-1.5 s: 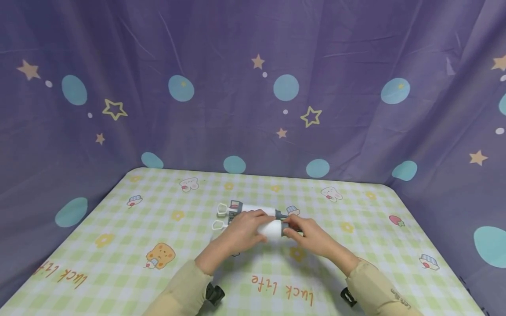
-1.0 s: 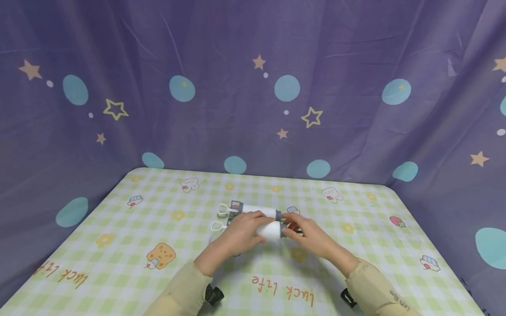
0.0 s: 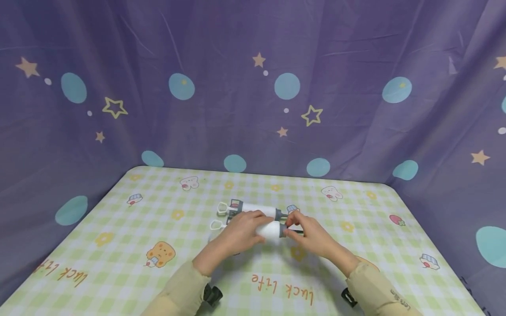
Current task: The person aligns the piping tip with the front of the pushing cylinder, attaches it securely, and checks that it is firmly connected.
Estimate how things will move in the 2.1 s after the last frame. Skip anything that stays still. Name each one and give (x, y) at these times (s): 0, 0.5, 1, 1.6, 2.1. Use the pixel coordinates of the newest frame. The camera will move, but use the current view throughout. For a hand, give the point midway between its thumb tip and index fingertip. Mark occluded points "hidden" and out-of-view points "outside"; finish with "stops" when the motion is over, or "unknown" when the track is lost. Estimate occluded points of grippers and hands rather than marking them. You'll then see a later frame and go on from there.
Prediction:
right hand: (279, 228) (281, 226) (275, 232) (273, 232) (271, 236)

